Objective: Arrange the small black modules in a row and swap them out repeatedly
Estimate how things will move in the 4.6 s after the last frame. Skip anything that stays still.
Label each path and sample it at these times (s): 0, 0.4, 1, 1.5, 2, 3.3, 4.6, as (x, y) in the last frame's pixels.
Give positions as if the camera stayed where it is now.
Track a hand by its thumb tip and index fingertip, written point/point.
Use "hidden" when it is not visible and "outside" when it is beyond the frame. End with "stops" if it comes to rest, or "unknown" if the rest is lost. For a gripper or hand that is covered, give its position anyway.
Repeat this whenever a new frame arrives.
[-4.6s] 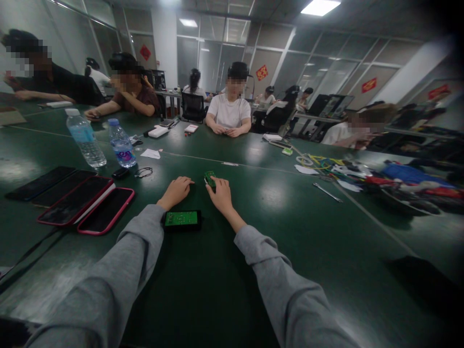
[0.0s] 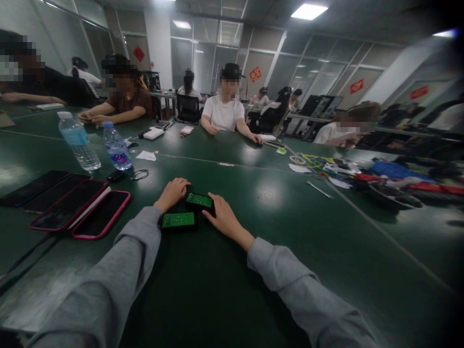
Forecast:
green circuit board module with small display: (200, 200) (205, 197) (231, 185) (231, 184) (219, 191) hidden hidden
black plastic case shell: (200, 203) (206, 200) (230, 187) (230, 187) (220, 189) stops
right hand: (204, 212)/(208, 193) (211, 207)/(213, 192) (231, 191)/(237, 186) (232, 191)/(237, 186) (225, 199)/(226, 188) (220, 202)/(220, 187) (219, 200)/(223, 185)

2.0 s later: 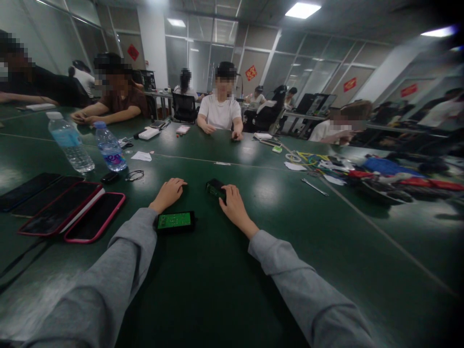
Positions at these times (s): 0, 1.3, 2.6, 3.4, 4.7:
black plastic case shell: (216, 189) (213, 192) (216, 190) (215, 190) (226, 184)
right hand: (221, 199)/(222, 188) (216, 201)/(216, 187) (215, 199)/(219, 184) (215, 199)/(221, 183) (226, 191)/(234, 177)

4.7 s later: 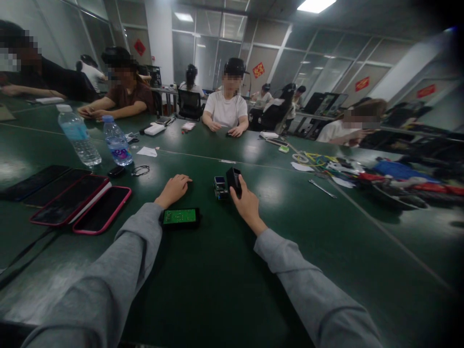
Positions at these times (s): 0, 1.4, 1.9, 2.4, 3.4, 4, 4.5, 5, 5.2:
green circuit board module with small display: (180, 216) (180, 216) (180, 216) (180, 216) (180, 216) (187, 209) hidden hidden hidden
black plastic case shell: (181, 218) (181, 218) (181, 218) (181, 218) (181, 218) (187, 215) (191, 209) stops
right hand: (232, 189)/(241, 175) (226, 194)/(233, 181) (227, 194)/(235, 177) (224, 198)/(218, 187) (200, 216)/(195, 198) (191, 223)/(189, 208) (195, 215)/(195, 203) (193, 222)/(190, 202) (193, 221)/(191, 201)

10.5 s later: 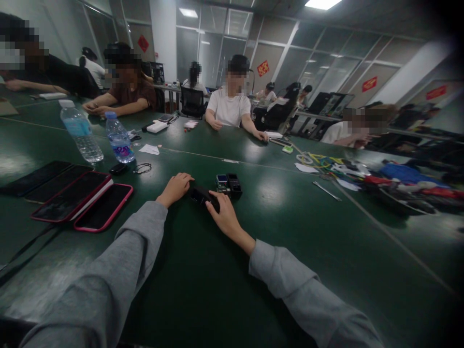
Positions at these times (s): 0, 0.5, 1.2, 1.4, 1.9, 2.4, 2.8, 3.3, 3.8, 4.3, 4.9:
black plastic case shell: (204, 198) (206, 196) (209, 196) (211, 195) (196, 201) (203, 197) (203, 199) (199, 201) (190, 203) (193, 202) (193, 184)
left hand: (189, 182)/(195, 180) (190, 182)/(195, 180) (205, 188)/(207, 187) (203, 184)/(206, 187) (191, 184)/(193, 191) (195, 185)/(194, 188) (201, 194)/(194, 186) (201, 194)/(194, 184) (191, 192)/(188, 189) (202, 215)/(199, 191) (197, 200)/(199, 182)
right hand: (208, 202)/(209, 192) (213, 197)/(212, 194) (217, 195)/(214, 193) (219, 194)/(216, 192) (191, 212)/(201, 198) (198, 210)/(209, 195) (196, 212)/(208, 196) (193, 215)/(205, 195) (188, 221)/(195, 199) (214, 207)/(220, 190) (208, 213)/(210, 195)

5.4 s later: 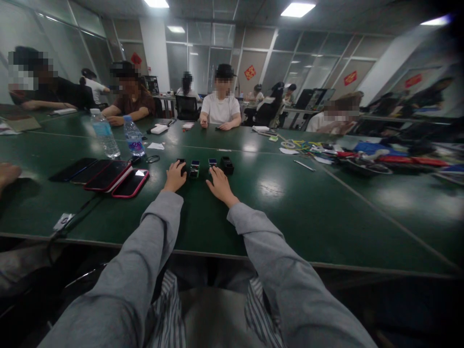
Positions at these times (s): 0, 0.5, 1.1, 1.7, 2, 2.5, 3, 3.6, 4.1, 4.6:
green circuit board module with small display: (212, 165) (213, 167) (213, 167) (213, 167) (213, 167) (213, 167) (213, 167) (218, 171) (223, 175) (224, 174)
black plastic case shell: (227, 165) (224, 165) (226, 166) (228, 168) (228, 168) (347, 220) (400, 231) stops
left hand: (185, 173)/(186, 163) (198, 177)/(202, 170) (190, 168)/(192, 165) (178, 164)/(180, 163) (178, 164)/(180, 163) (180, 166)/(179, 163) (181, 167)/(182, 164) stops
right hand: (208, 180)/(210, 167) (226, 174)/(228, 165) (228, 170)/(232, 167) (236, 166)/(237, 169) (228, 170)/(237, 163) (351, 225)/(355, 212) (324, 200)/(344, 188) (219, 178)/(220, 169) (227, 170)/(226, 173) (230, 169)/(230, 169)

